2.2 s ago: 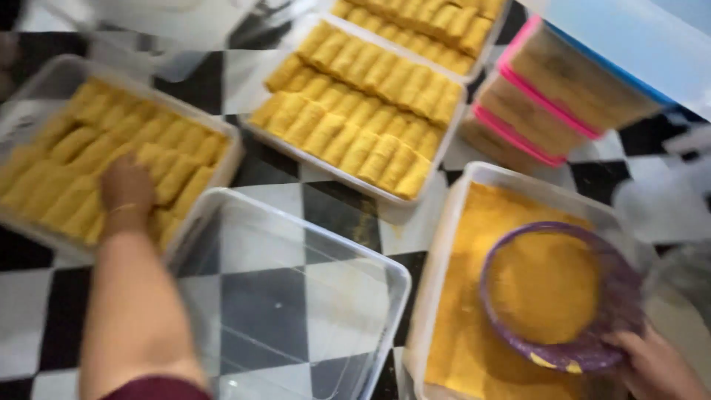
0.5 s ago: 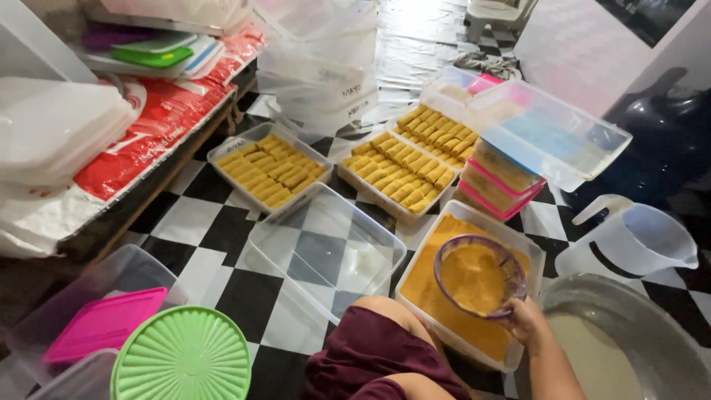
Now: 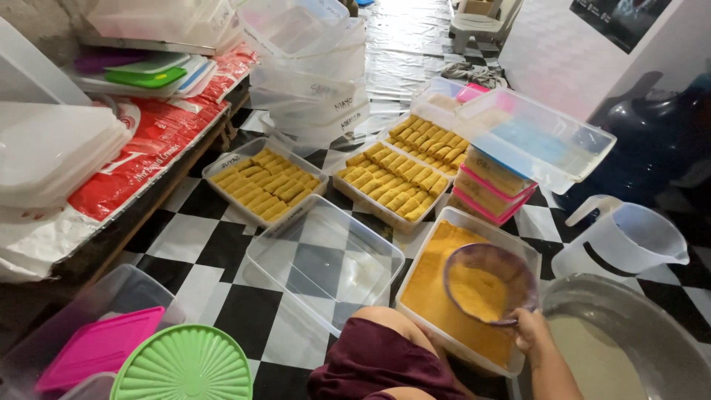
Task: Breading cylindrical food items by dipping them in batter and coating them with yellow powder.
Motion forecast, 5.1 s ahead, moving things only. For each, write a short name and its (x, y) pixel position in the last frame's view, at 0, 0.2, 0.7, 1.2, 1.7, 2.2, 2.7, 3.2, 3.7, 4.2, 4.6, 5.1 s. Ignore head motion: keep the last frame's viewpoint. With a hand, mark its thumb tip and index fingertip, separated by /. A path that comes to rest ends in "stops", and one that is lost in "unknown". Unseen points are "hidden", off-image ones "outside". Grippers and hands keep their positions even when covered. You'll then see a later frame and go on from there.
purple plastic sieve: (490, 284) (493, 284) (485, 288) (495, 283) (501, 278) (505, 278) (504, 278) (677, 323) outside (656, 289) (472, 230) (486, 242)
right hand: (512, 316)/(509, 312) (515, 317)/(514, 312) (518, 315)/(521, 309) (528, 311)/(532, 297) (530, 308)/(535, 295) (531, 304)/(543, 289) (528, 307)/(537, 297) outside outside (674, 324)/outside (491, 254)/(474, 227) (512, 268)/(499, 236)

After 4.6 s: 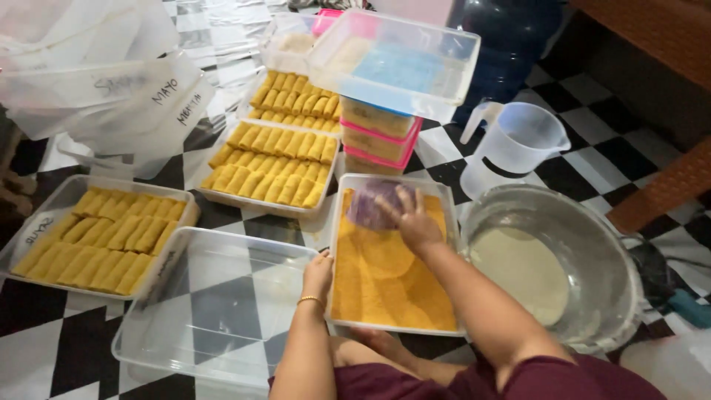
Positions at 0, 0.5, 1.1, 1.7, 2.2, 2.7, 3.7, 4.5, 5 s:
purple plastic sieve: (378, 206) (395, 216) (371, 233) (408, 223) (415, 249) (396, 256) (397, 240) (407, 229) (394, 252)
left hand: (334, 258)/(331, 252) (336, 254)/(334, 249) (344, 250)/(337, 240) (342, 242)/(349, 252) (330, 235)/(345, 234) (332, 236)/(348, 234) (319, 236)/(302, 238) (327, 236)/(311, 240) (327, 237)/(311, 241)
right hand: (405, 222)/(379, 202) (429, 231)/(406, 206) (387, 261)/(393, 217) (436, 253)/(436, 251) (436, 270)/(443, 253) (419, 286)/(418, 281) (435, 263)/(428, 256) (434, 253)/(436, 242) (433, 260)/(433, 252)

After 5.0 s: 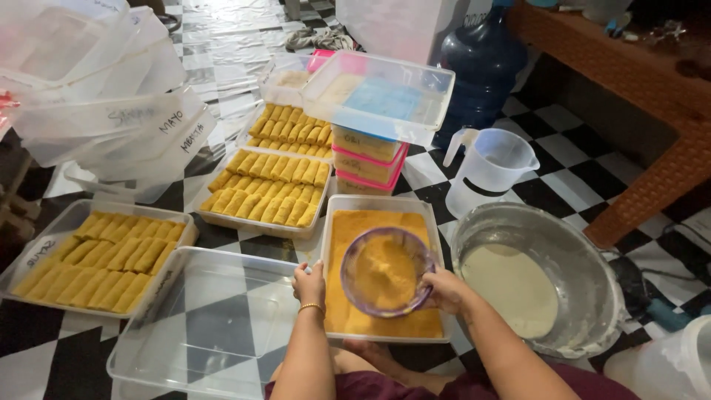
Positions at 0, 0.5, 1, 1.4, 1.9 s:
purple plastic sieve: (388, 271) (395, 261) (392, 262) (401, 246) (403, 252)
right hand: (425, 278)/(426, 270) (426, 270)/(425, 261) (427, 265)/(427, 247) (429, 260)/(427, 247) (437, 260)/(431, 247)

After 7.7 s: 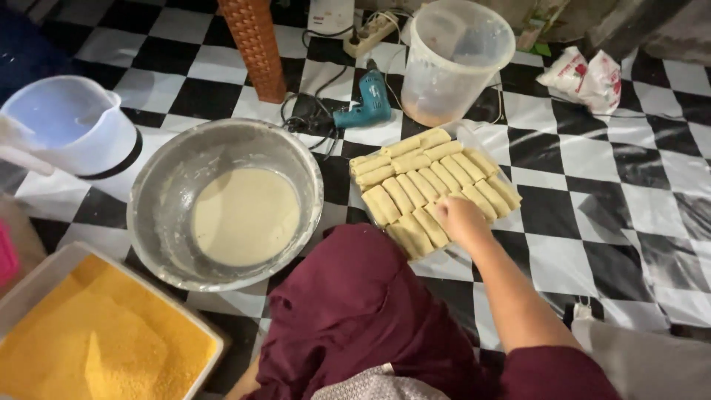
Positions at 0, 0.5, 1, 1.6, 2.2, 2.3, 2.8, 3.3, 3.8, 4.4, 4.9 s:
bunch of pale rolls: hidden hidden hidden hidden (478, 200) (456, 176) (292, 215) (250, 224) (257, 217) stops
right hand: (441, 212)/(444, 215) (432, 217)/(438, 213) (416, 219)/(422, 213) (423, 212)/(433, 212) (507, 185)/(498, 176) (490, 154)/(480, 158) (260, 206)/(275, 200) (256, 213)/(256, 205) (252, 230)/(252, 209) (244, 260)/(241, 243) (228, 248)/(234, 255)

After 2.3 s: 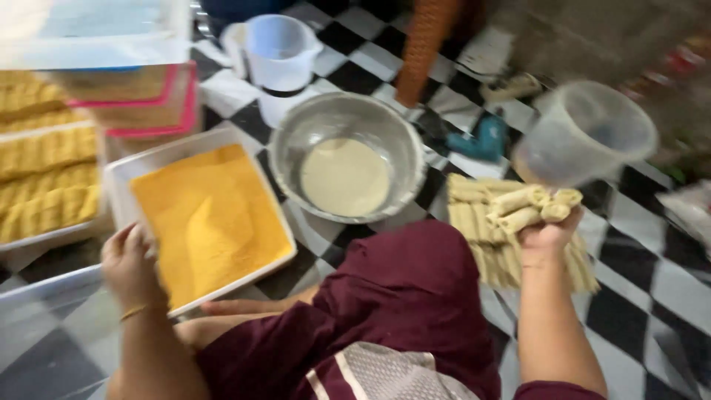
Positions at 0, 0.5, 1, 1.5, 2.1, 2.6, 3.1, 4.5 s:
bunch of pale rolls: (533, 207) (367, 185) (330, 177) (340, 172) (343, 168) (343, 168) (343, 168) hidden
cylindrical food roll: hidden hidden hidden hidden (300, 188) (307, 193) (304, 175) (222, 227)
left hand: (134, 232)/(135, 226) (162, 230)/(162, 229) (233, 246)/(221, 231) (234, 246)/(222, 238) (233, 244)/(219, 239) (232, 243)/(220, 239) (231, 235)/(224, 227) (214, 223)/(200, 227)
right hand: (573, 200)/(562, 200) (344, 167)/(354, 172) (336, 173)/(338, 168) (328, 183)/(335, 168) (310, 204)/(312, 191) (304, 187)/(304, 197) (314, 171)/(309, 185) (323, 190)/(327, 174)

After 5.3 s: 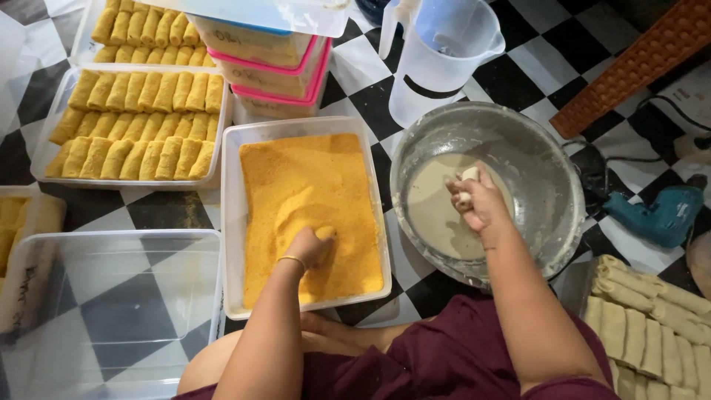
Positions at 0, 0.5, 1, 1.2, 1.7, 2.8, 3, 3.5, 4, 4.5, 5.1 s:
cylindrical food roll: (321, 236) (308, 185) stops
cylindrical food roll: (467, 188) (341, 250) (341, 250) (341, 250) (348, 246) (323, 186) stops
cylindrical food roll: (474, 212) (474, 212) (463, 207) (464, 201) (459, 205) (343, 263) (333, 253) (338, 252) (349, 251) (341, 187) (349, 155)
cylindrical food roll: (488, 213) (488, 213) (488, 213) (488, 213) (488, 213) (488, 213) (486, 207) (482, 197) (485, 184) (462, 180) (345, 249)
left hand: (335, 239)/(319, 239) (336, 216)/(329, 234) (330, 220)/(309, 217) (314, 216)/(299, 225) (341, 263)/(342, 238) (353, 225)/(334, 240) (345, 258)/(324, 243) (328, 214)/(327, 226) (345, 273)/(340, 247) (323, 221)/(300, 215) (348, 270)/(331, 254)
right hand: (459, 185)/(482, 167) (375, 226)/(367, 223) (469, 203)/(469, 204) (470, 201)/(477, 196) (460, 215)/(468, 196) (392, 205)/(386, 200) (473, 194)/(473, 184) (486, 188)/(479, 201) (484, 163)/(480, 165) (453, 180)/(470, 159) (480, 180)/(475, 166)

